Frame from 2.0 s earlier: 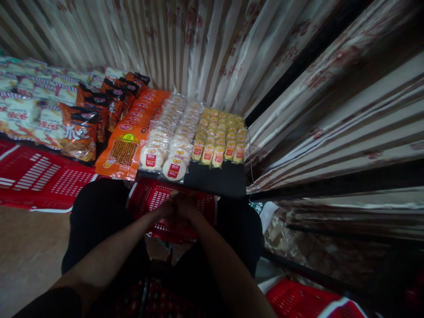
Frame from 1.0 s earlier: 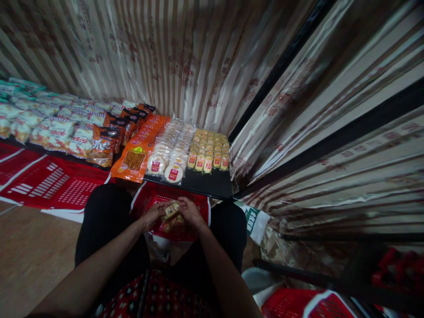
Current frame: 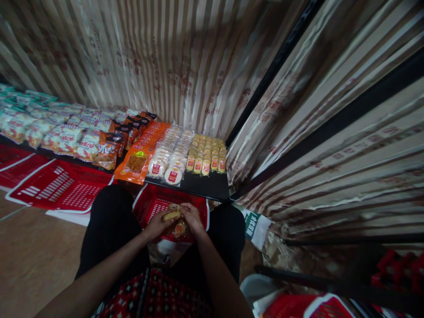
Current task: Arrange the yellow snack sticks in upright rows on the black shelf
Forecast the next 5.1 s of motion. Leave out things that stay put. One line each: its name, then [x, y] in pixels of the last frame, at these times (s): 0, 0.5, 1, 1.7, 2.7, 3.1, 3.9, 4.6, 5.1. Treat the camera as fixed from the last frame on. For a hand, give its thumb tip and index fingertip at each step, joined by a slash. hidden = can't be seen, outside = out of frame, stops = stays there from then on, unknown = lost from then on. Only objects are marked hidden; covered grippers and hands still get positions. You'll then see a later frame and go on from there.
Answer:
yellow wrapped snack stick with red label: [172, 216] [173, 216] [175, 216] [186, 196] [206, 181] [214, 176] [216, 171] [215, 170] [214, 168]
left hand: [174, 220]/[174, 213] [174, 221]/[175, 216] [180, 218]/[178, 215] [190, 204]/[188, 199] [203, 186]/[204, 183] [210, 180]/[213, 178] [218, 175]/[218, 172] stops
right hand: [180, 208]/[180, 206] [181, 203]/[181, 203] [178, 207]/[178, 206] [189, 203]/[189, 198] [212, 188]/[212, 187] [218, 182]/[218, 179] [218, 178]/[221, 171] stops

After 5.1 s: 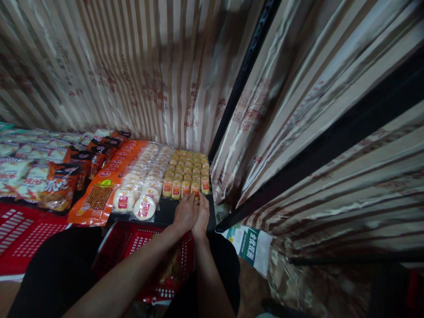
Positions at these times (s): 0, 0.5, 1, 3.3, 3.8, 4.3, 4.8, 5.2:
left hand: [195, 203]/[195, 193] [193, 208]/[197, 202] [174, 230]/[178, 229] unknown
right hand: [197, 205]/[199, 192] [195, 208]/[197, 195] [177, 229]/[171, 221] unknown

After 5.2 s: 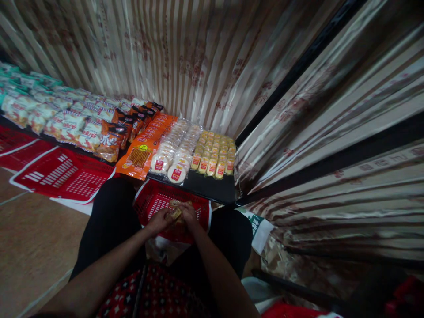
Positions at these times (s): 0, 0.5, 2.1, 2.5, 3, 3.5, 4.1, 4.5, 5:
yellow wrapped snack stick with red label: [175, 215] [173, 215] [174, 212] [178, 207] [183, 203] [200, 196] [219, 182] [233, 178] [237, 176]
left hand: [174, 218]/[173, 216] [169, 214]/[171, 218] [171, 216]/[172, 216] [175, 213]/[177, 211] [182, 209]/[182, 206] [197, 202]/[198, 198] [216, 186]/[215, 181] [226, 183]/[226, 177] [230, 180]/[232, 178]
right hand: [179, 205]/[178, 207] [176, 204]/[176, 210] [173, 215]/[177, 215] [179, 211]/[179, 209] [186, 209]/[188, 201] [204, 205]/[203, 201] [219, 200]/[218, 191] [232, 192]/[230, 184] [237, 187]/[231, 180]

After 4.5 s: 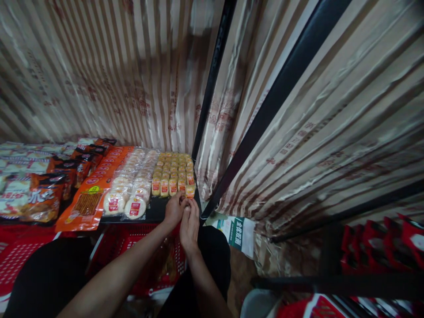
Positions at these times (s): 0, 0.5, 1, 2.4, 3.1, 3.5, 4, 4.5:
left hand: [185, 199]/[185, 193] [189, 195]/[191, 192] [189, 193]/[191, 189] [188, 191]/[193, 192] [187, 192]/[193, 195] [188, 193]/[194, 193] [187, 194]/[193, 197] [174, 208]/[180, 209]
right hand: [188, 208]/[188, 199] [193, 201]/[191, 195] [196, 198]/[193, 192] [192, 197]/[191, 189] [193, 192]/[190, 188] [194, 192]/[191, 188] [193, 194]/[190, 189] [180, 207]/[174, 202]

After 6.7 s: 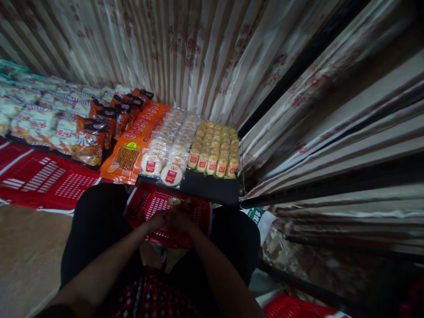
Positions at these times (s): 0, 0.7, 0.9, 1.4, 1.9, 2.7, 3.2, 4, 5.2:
yellow wrapped snack stick with red label: hidden [172, 213] [172, 215] [173, 219] [177, 216] [192, 208] [196, 194] [197, 171] [194, 166]
left hand: [169, 220]/[174, 217] [171, 220]/[171, 210] [172, 222]/[170, 213] [172, 223]/[171, 222] [180, 227]/[175, 221] [190, 216]/[185, 213] [194, 203]/[191, 202] [192, 184]/[193, 177] [193, 189]/[194, 176]

